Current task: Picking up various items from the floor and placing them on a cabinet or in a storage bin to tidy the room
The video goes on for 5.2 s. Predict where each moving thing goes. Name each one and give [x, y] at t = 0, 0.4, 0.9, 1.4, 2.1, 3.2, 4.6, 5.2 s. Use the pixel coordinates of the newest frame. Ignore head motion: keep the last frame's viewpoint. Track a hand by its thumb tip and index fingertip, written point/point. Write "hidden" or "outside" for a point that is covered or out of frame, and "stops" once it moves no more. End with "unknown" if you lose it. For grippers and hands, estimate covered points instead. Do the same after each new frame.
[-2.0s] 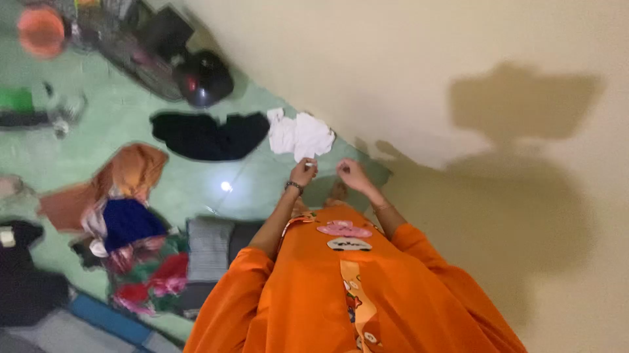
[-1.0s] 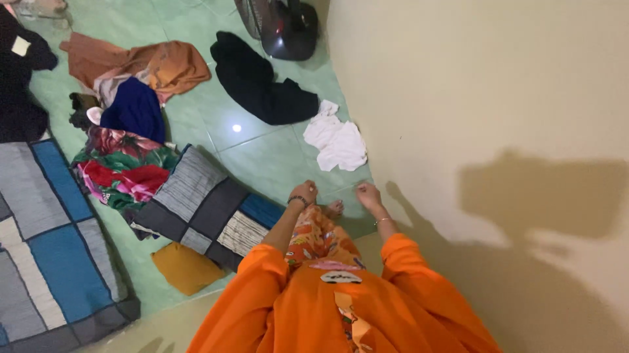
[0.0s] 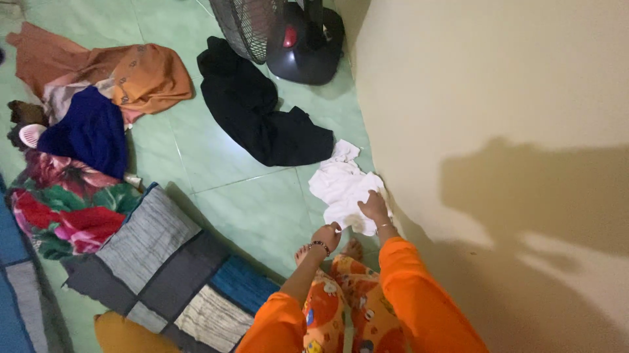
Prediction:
white cloth garment: [347, 191] [348, 192] [347, 194] [328, 207] [275, 303] [93, 250] [26, 109] [5, 73]
left hand: [340, 233]/[339, 229] [334, 227]/[333, 225] [333, 243]/[330, 234] [283, 221]/[284, 219] [189, 326]/[205, 289] outside outside outside
right hand: [358, 202]/[370, 190] [361, 195]/[362, 188] [354, 223]/[360, 216] [344, 290]/[345, 283] outside [50, 290]/[81, 257] outside outside

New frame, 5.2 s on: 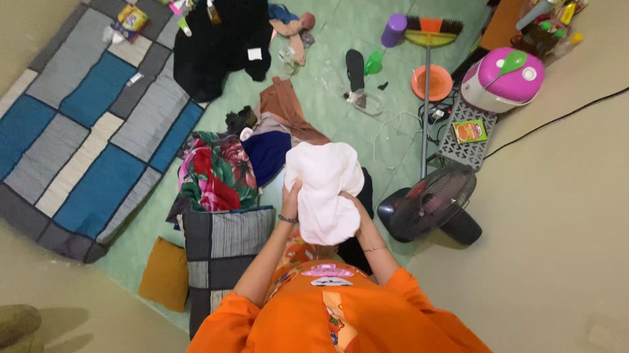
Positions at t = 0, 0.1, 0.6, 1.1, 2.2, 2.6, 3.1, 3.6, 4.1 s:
white cloth garment: [324, 190] [322, 183] [309, 164] [298, 130] [348, 4] [353, 22] outside outside outside
left hand: [297, 179]/[298, 167] [297, 172]/[291, 157] [317, 141]/[323, 118] [301, 117]/[310, 90] [345, 9]/outside [335, 32]/[346, 40] [337, 6]/[332, 4] outside outside
right hand: [339, 183]/[328, 181] [336, 183]/[326, 182] [308, 161]/[304, 153] [302, 113]/[306, 109] [350, 9]/outside outside outside outside outside

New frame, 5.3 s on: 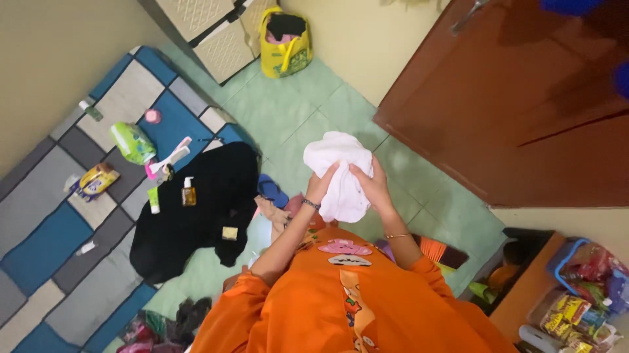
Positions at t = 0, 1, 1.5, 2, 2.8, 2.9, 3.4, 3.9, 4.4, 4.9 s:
white cloth garment: [340, 175] [337, 67] [326, 39] [315, 22] outside outside outside outside [273, 4] [268, 8]
left hand: [335, 164]/[335, 162] [329, 63]/[330, 68] [307, 47]/[310, 54] [286, 45]/[293, 38] outside outside outside [261, 4]/[258, 5] [265, 42]/[257, 40] [261, 41]/[251, 37]
right hand: [351, 166]/[358, 153] [343, 44]/[349, 34] [339, 11]/[334, 3] outside outside outside outside outside [280, 5]/[278, 1] [270, 31]/[261, 18]

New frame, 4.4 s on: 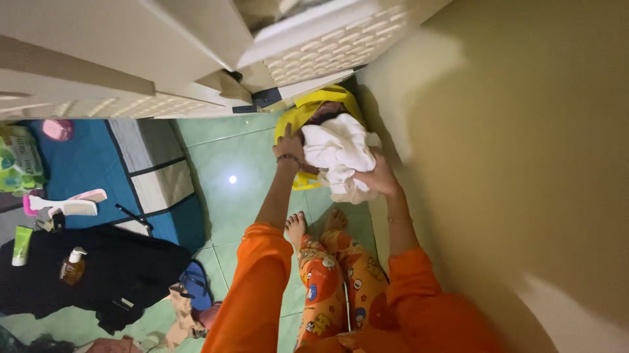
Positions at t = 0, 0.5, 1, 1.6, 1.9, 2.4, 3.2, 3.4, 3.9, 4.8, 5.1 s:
white cloth garment: [341, 154] [336, 128] [350, 128] [347, 129] [341, 131] [340, 144] [332, 143] [335, 142] [330, 138] [335, 218] [335, 218]
left hand: [303, 149]/[295, 132] [300, 138]/[289, 123] [308, 146]/[309, 125] [357, 157]/[357, 137] [348, 150]/[347, 137] [364, 169]/[368, 157] [350, 172]/[352, 143] [345, 170]/[352, 143] [345, 161]/[348, 143] [289, 338]/[282, 319] outside
right hand: [349, 173]/[354, 151] [314, 166]/[314, 141] [314, 153]/[315, 144] [367, 155]/[369, 148] [380, 142]/[386, 131] [374, 153]/[387, 134] [361, 162]/[378, 141] [353, 162]/[349, 138] [344, 155]/[347, 127] [316, 351]/[292, 334] outside

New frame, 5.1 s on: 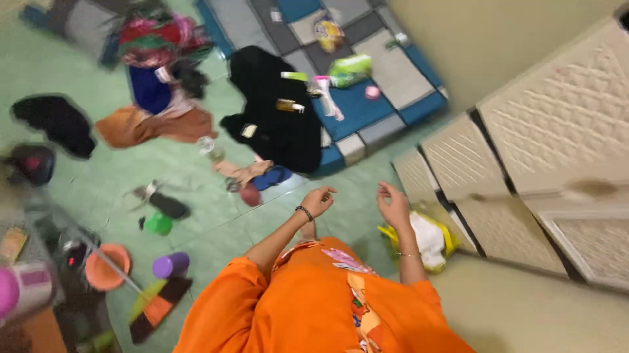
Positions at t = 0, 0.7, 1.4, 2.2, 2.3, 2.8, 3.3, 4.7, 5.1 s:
left hand: [332, 198]/[333, 192] [277, 209]/[273, 202] [308, 214]/[304, 210] [252, 223]/[248, 217] [237, 227]/[233, 221] [226, 239]/[223, 234] [187, 226]/[184, 221] [208, 204]/[211, 202] [224, 198]/[223, 196]
right hand: [377, 195]/[377, 184] [287, 174]/[279, 166] [309, 185]/[300, 181] [251, 205]/[241, 202] [236, 210]/[226, 207] [214, 223]/[203, 220] [165, 205]/[157, 204] [219, 193]/[221, 193] [240, 193]/[243, 192]

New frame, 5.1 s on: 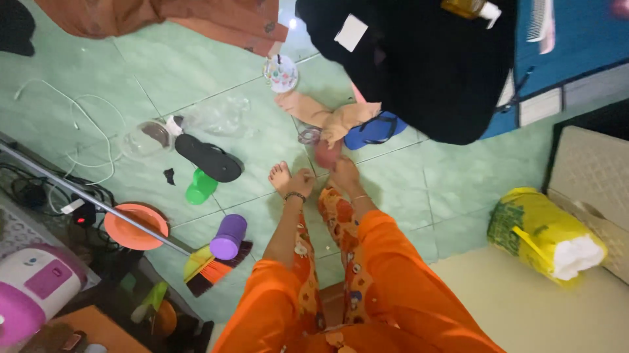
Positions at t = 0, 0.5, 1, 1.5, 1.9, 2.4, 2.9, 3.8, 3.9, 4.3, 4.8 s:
pink bra: [326, 152] [329, 159] [316, 199] [301, 272] outside outside outside outside outside outside outside
left hand: [311, 177]/[308, 172] [285, 186]/[284, 183] [289, 188]/[273, 175] [248, 219]/[275, 212] outside/[235, 332] outside/[272, 332] outside outside outside outside outside
right hand: [331, 165]/[334, 160] [324, 167]/[331, 160] [321, 207]/[332, 201] outside outside outside outside/[378, 340] outside outside outside outside

